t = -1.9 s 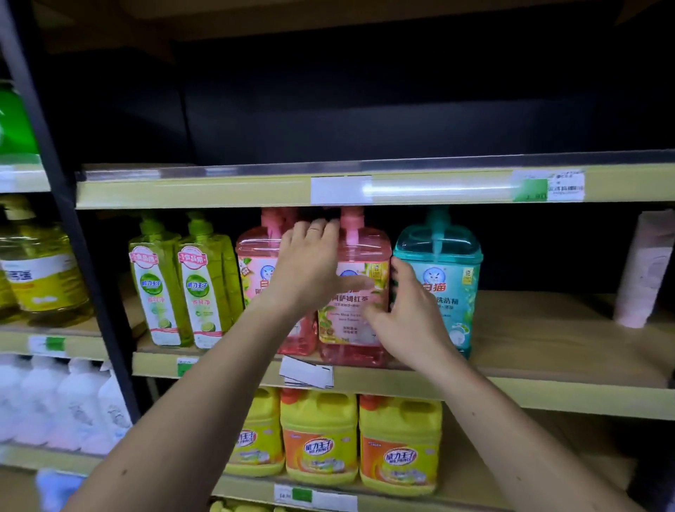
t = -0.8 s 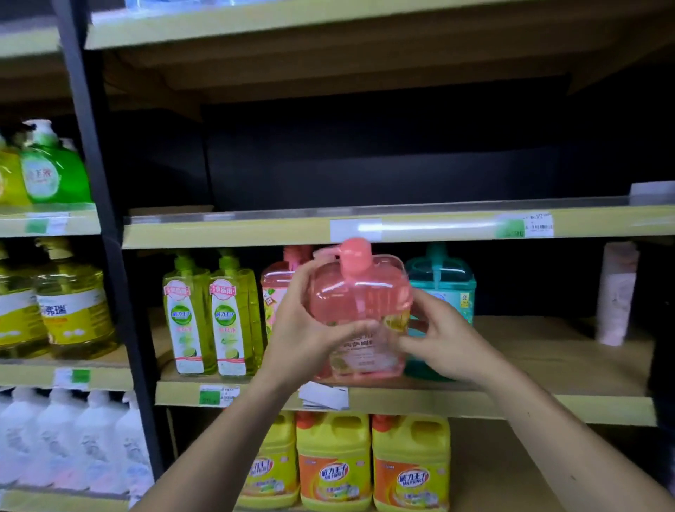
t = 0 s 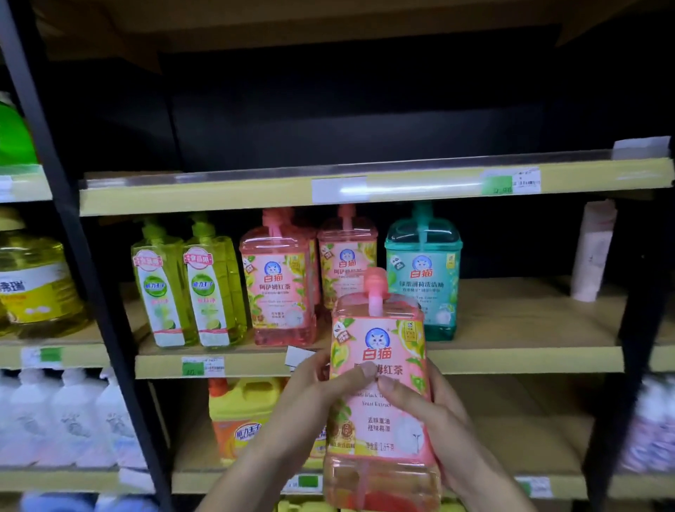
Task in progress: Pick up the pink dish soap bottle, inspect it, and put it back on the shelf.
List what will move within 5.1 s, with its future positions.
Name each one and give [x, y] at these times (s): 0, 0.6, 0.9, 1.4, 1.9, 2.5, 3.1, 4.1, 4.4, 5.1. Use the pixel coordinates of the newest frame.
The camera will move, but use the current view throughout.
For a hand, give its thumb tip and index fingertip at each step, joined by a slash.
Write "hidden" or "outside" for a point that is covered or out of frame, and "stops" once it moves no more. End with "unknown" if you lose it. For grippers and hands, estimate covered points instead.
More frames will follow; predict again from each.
pink dish soap pump bottle: [379, 399] [377, 404] [377, 399] [376, 370] [375, 354] [360, 331] [360, 326] [363, 352] [369, 363] [376, 385]
left hand: [376, 372]/[370, 357] [377, 434]/[360, 371] [374, 427]/[358, 368] [367, 331]/[363, 339] [350, 297]/[342, 309] [339, 295]/[355, 312] [325, 313]/[367, 333] [368, 318]/[365, 295] [385, 379]/[354, 316] [388, 435]/[348, 321]
right hand: [375, 396]/[379, 355] [375, 436]/[386, 360] [376, 431]/[389, 354] [378, 352]/[367, 343] [381, 316]/[370, 320] [396, 306]/[375, 304] [398, 311]/[391, 282] [371, 358]/[383, 288] [381, 413]/[380, 313] [353, 453]/[380, 318]

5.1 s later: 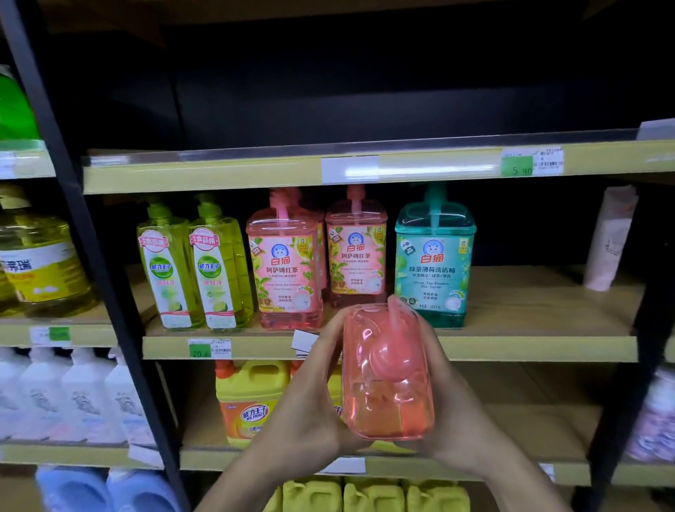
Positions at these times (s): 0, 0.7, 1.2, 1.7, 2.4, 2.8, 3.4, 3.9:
pink dish soap pump bottle: [386, 369] [356, 386] [330, 378] [357, 365] [362, 362] [365, 343] [369, 322] [374, 317]
left hand: [398, 420]/[358, 304] [353, 366]/[379, 334] unknown
right hand: [361, 437]/[391, 302] [334, 468]/[381, 291] [317, 400]/[378, 302] [349, 378]/[353, 348] [364, 371]/[359, 349] [370, 323]/[354, 324] [398, 268]/[370, 285] [401, 270]/[378, 288]

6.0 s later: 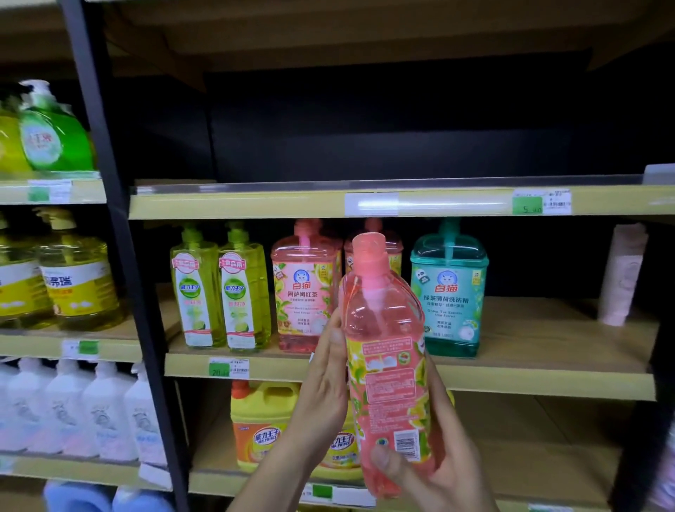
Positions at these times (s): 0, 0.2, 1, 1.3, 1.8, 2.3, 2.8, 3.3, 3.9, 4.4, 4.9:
pink dish soap pump bottle: hidden [383, 374] [389, 388] [373, 356] [354, 340] [382, 384] [456, 408] [475, 423] [478, 415] [467, 364] [379, 300]
pink dish soap pump bottle: [380, 241] [380, 241] [380, 241] [380, 241] [380, 241] [380, 241] [380, 241] [380, 283] [384, 289] [362, 302] [238, 356]

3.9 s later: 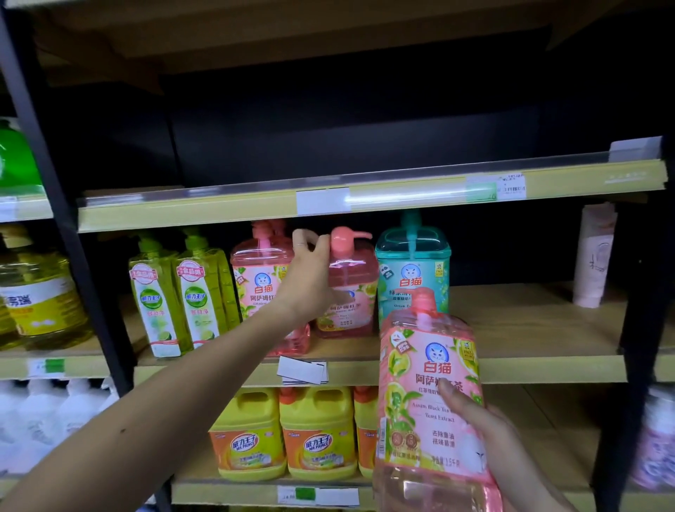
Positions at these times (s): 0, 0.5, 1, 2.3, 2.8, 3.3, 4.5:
pink dish soap pump bottle: [432, 412] [414, 361] [332, 299] [315, 285] [322, 283] [329, 276] [318, 279]
pink dish soap pump bottle: [346, 287] [303, 303] [120, 371] [169, 405] [187, 413] [203, 421] [322, 386]
left hand: [348, 299]/[330, 251] [322, 325]/[286, 263] [197, 347]/[134, 282] [211, 430]/[195, 355] unknown
right hand: [436, 410]/[430, 395] [407, 347]/[413, 330] [324, 282]/[343, 287] [321, 274]/[357, 224] [311, 289]/[346, 239] [331, 274]/[348, 242] [345, 387]/[341, 375]

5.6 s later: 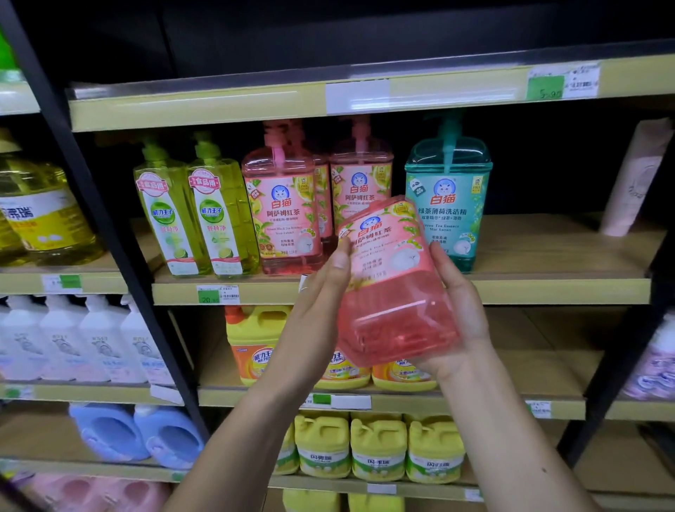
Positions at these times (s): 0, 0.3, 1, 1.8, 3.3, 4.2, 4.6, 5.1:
pink dish soap pump bottle: [392, 280] [400, 266] [375, 260] [359, 307] [353, 306] [366, 305] [367, 313] [375, 288]
left hand: [338, 249]/[349, 227] [344, 253]/[358, 214] [376, 232]/[380, 227] [355, 311]/[339, 267] [356, 299]/[342, 272] [373, 328]/[344, 271] [358, 278]/[359, 265] [360, 259]/[340, 252]
right hand: [420, 243]/[371, 252] [427, 237]/[384, 240] [402, 198]/[365, 217] [368, 291]/[380, 251] [360, 322]/[391, 244] [371, 351]/[379, 273] [373, 291]/[369, 258] [372, 245]/[361, 251]

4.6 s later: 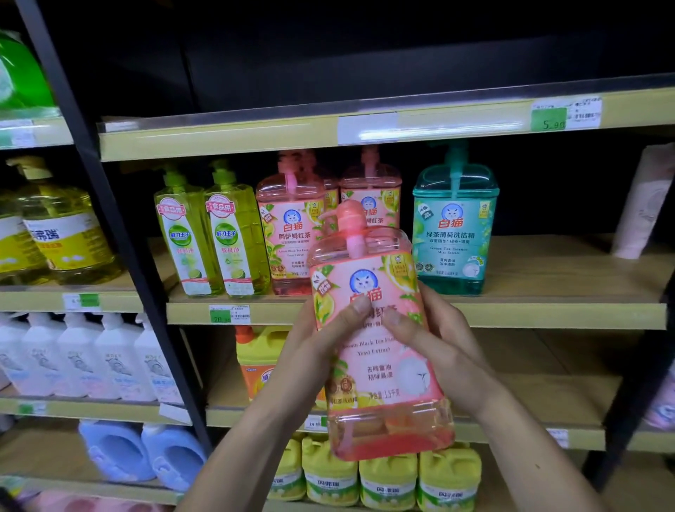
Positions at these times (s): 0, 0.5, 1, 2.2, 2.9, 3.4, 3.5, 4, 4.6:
pink dish soap pump bottle: [377, 338] [384, 312] [391, 310] [386, 300] [385, 312] [377, 322] [375, 318] [366, 294] [373, 278]
left hand: [368, 303]/[368, 289] [369, 284]/[349, 275] [374, 275]/[372, 281] [352, 258]/[387, 268] [386, 307]/[368, 271] [381, 334]/[359, 295] [371, 327]/[357, 292] [350, 303]/[337, 269] [350, 255]/[349, 233]
right hand: [382, 317]/[378, 283] [381, 270]/[370, 275] [399, 261]/[380, 275] [395, 262]/[386, 250] [394, 314]/[406, 257] [376, 309]/[400, 250] [373, 298]/[396, 242] [388, 266]/[389, 229] [398, 249]/[382, 257]

